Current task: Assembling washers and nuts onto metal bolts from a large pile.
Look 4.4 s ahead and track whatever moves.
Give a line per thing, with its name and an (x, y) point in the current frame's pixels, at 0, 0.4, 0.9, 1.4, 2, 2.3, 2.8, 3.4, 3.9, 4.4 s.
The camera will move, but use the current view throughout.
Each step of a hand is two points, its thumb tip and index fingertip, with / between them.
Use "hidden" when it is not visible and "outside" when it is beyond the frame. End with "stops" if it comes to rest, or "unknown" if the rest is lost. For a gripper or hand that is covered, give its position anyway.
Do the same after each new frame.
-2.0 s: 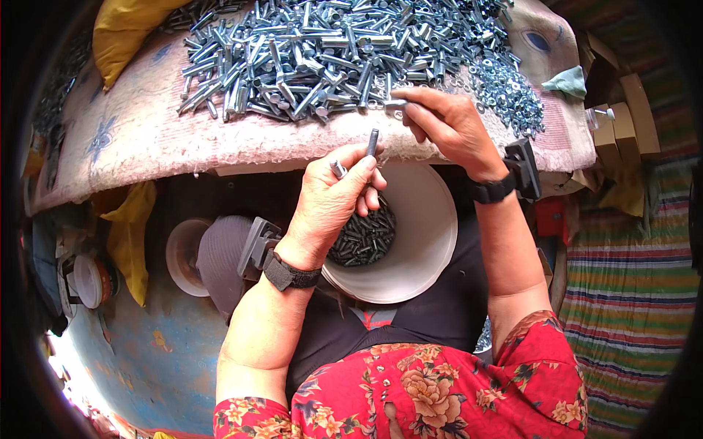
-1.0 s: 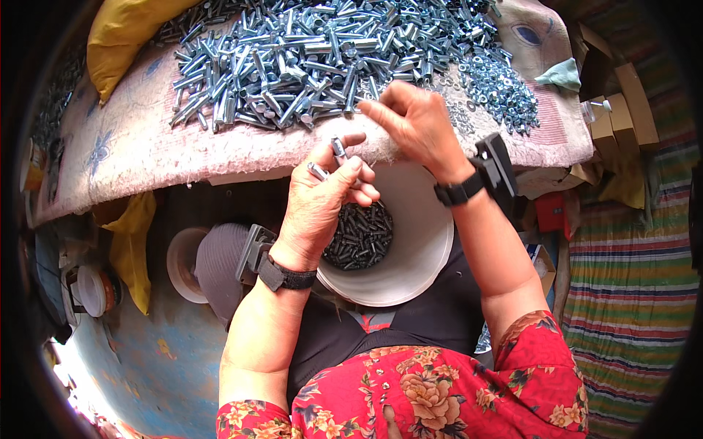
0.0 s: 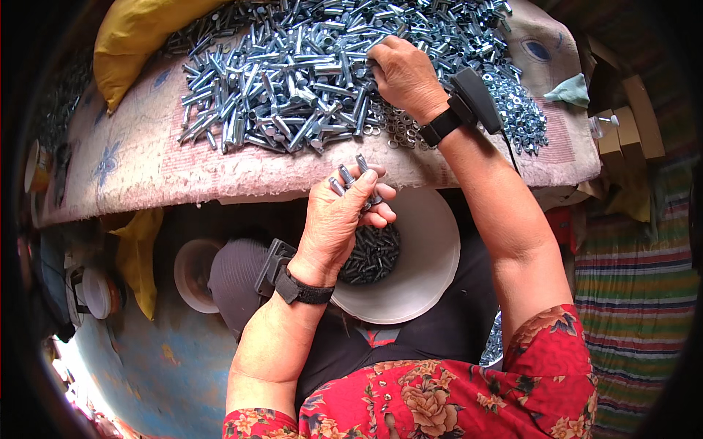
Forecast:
bunch of steel bolts: (348, 179) (356, 185) (350, 202) (307, 182) (326, 186) (314, 180) (343, 181) (342, 185) (285, 180) (300, 180)
metal sleeve: hidden (383, 149) (384, 180) hidden hidden hidden hidden hidden hidden hidden
steel bolt: hidden hidden hidden (340, 126) (342, 157) (324, 153) (355, 162) hidden hidden hidden
metal sleeve: hidden hidden hidden hidden hidden hidden (364, 149) (365, 172) hidden hidden
left hand: (367, 173)/(377, 170) (378, 183)/(384, 178) (380, 204)/(384, 185) (328, 168)/(335, 167) (353, 183)/(359, 178) (337, 173)/(343, 172) (361, 184)/(363, 184) (366, 200)/(367, 171) (307, 174)/(307, 153) (326, 175)/(317, 162)
right hand: (374, 63)/(374, 58) (393, 145)/(381, 138) (366, 190)/(368, 167) (343, 130)/(343, 119) (326, 115)/(334, 113) (313, 86)/(311, 64) (365, 154)/(366, 135) (356, 177)/(367, 177) (309, 141)/(313, 133) (351, 117)/(354, 120)

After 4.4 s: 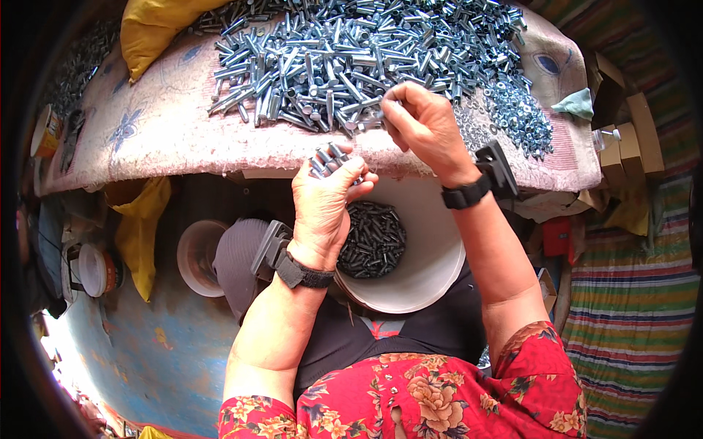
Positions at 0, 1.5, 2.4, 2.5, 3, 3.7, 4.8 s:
bunch of steel bolts: (330, 161) (359, 164) (424, 190) (423, 180) (417, 173) (420, 180) (423, 189)
steel bolt: (365, 104) (407, 150) hidden hidden hidden hidden hidden
metal sleeve: hidden (449, 128) (444, 174) (443, 180) (434, 174) (439, 183) hidden
left hand: (356, 157)/(347, 146) (381, 165)/(380, 155) (445, 199)/(446, 194) (440, 187)/(438, 181) (432, 180)/(430, 177) (436, 188)/(432, 184) (445, 202)/(439, 194)
right hand: (383, 108)/(385, 111) (462, 126)/(452, 120) (444, 174)/(452, 162) (455, 145)/(458, 133) (505, 114)/(501, 110) (485, 111)/(487, 114) (468, 173)/(455, 174)

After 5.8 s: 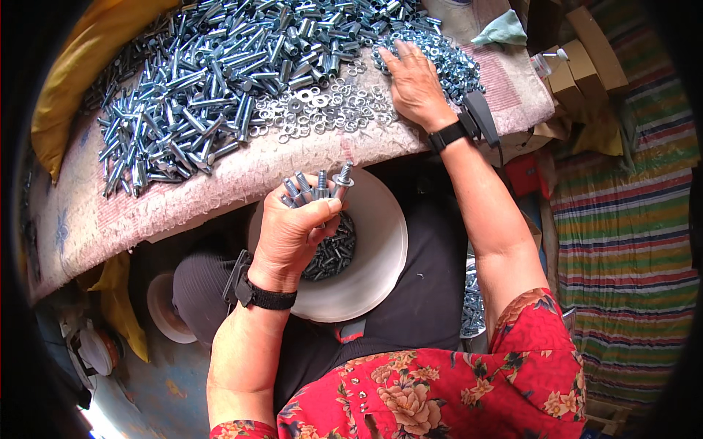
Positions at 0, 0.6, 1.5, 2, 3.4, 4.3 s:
bunch of steel bolts: (310, 190) (309, 196) (320, 201) (320, 211) (288, 228) (281, 215)
flat washer: (343, 181) (341, 186) (349, 195) (357, 208) (328, 226) hidden
hex nut: hidden hidden hidden (365, 196) (339, 217) hidden
left hand: (334, 201)/(331, 191) (332, 207)/(327, 197) (340, 214)/(336, 204) (349, 225)/(345, 215) (322, 243)/(315, 228) (298, 213)/(311, 211)
right hand: (393, 78)/(381, 49) (397, 116)/(391, 94) (424, 128)/(428, 118) (373, 206)/(359, 187) (333, 234)/(337, 215) (315, 190)/(314, 189)

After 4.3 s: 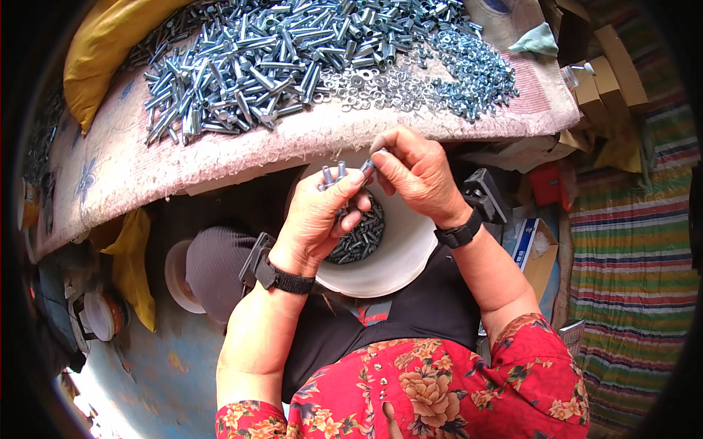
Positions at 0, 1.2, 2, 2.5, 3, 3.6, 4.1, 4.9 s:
bunch of steel bolts: (338, 177) (326, 163) (306, 168) (310, 168) (311, 166) (321, 166) (346, 164) (365, 163)
flat washer: hidden hidden hidden hidden hidden (366, 132) (391, 136) (405, 149)
left hand: (357, 174)/(366, 177) (338, 161)/(347, 166) (316, 163)/(326, 165) (321, 162)/(330, 167) (323, 159)/(330, 165) (338, 162)/(343, 165) (369, 166)/(370, 163) (388, 166)/(387, 161)
right hand: (375, 156)/(374, 155) (374, 59)/(377, 60) (357, 109)/(356, 106) (347, 109)/(352, 107) (345, 102)/(347, 97) (363, 122)/(351, 120) (398, 125)/(372, 128) (413, 136)/(407, 144)

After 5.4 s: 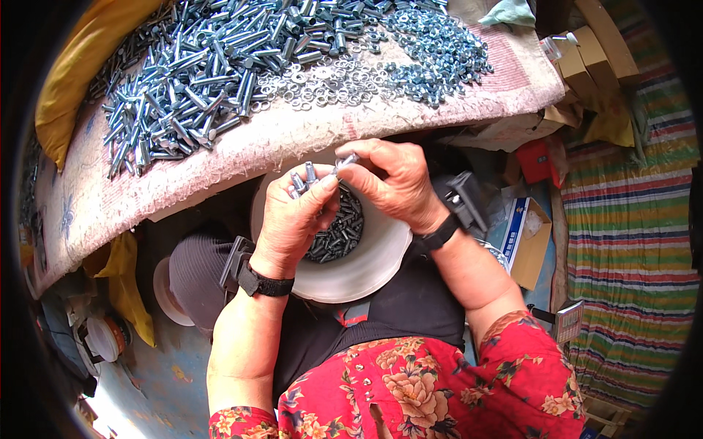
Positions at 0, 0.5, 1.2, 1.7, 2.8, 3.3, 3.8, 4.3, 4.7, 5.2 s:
bunch of steel bolts: (311, 178) (303, 166) (288, 186) (282, 211) (273, 184) (295, 212) (321, 217) (304, 187) (291, 180) (284, 182)
flat washer: (339, 166) (337, 148) (332, 169) (338, 205) (311, 161) (347, 207) hidden hidden hidden hidden
hex nut: hidden hidden (347, 156) (360, 194) (320, 150) (358, 201) hidden hidden hidden hidden
left hand: (334, 177)/(338, 175) (321, 160)/(327, 164) (312, 186)/(318, 187) (317, 218)/(318, 217) (290, 181)/(299, 181) (324, 219)/(325, 218) (356, 231)/(352, 200) (313, 188)/(328, 197) (299, 180)/(315, 187) (291, 181)/(310, 187)
right hand: (340, 173)/(346, 156) (387, 60)/(389, 54) (357, 167)/(348, 145) (359, 214)/(354, 188) outside/(274, 422) (344, 207)/(356, 202) (341, 206)/(337, 203) (365, 93)/(362, 96) (341, 66)/(342, 59) (334, 68)/(341, 64)

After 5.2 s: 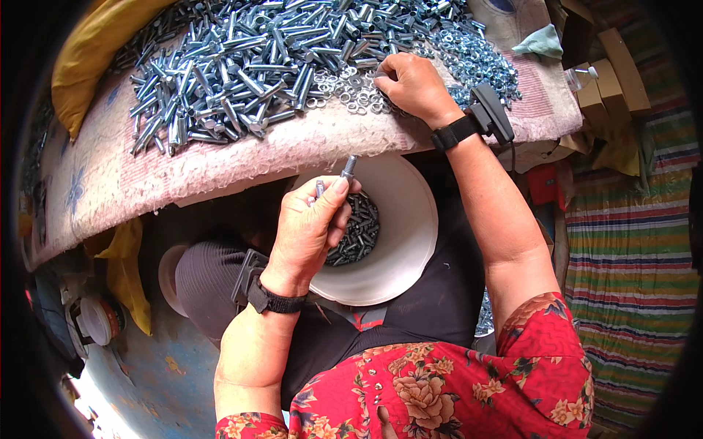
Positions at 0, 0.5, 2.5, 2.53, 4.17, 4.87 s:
bunch of steel bolts: (333, 182) (333, 180) (353, 149) (353, 147) (375, 167) (368, 191)
flat washer: hidden hidden (376, 118) (376, 117) (393, 157) (391, 183)
left hand: (343, 182)/(357, 190) (343, 178)/(357, 187) (364, 147)/(375, 156) (364, 146)/(375, 155) (389, 163)/(397, 163) (386, 189)/(394, 187)
right hand: (379, 76)/(386, 73) (387, 75)/(387, 74) (381, 125)/(368, 107) (382, 125)/(369, 106) (420, 66)/(431, 64) (410, 179)/(403, 162)

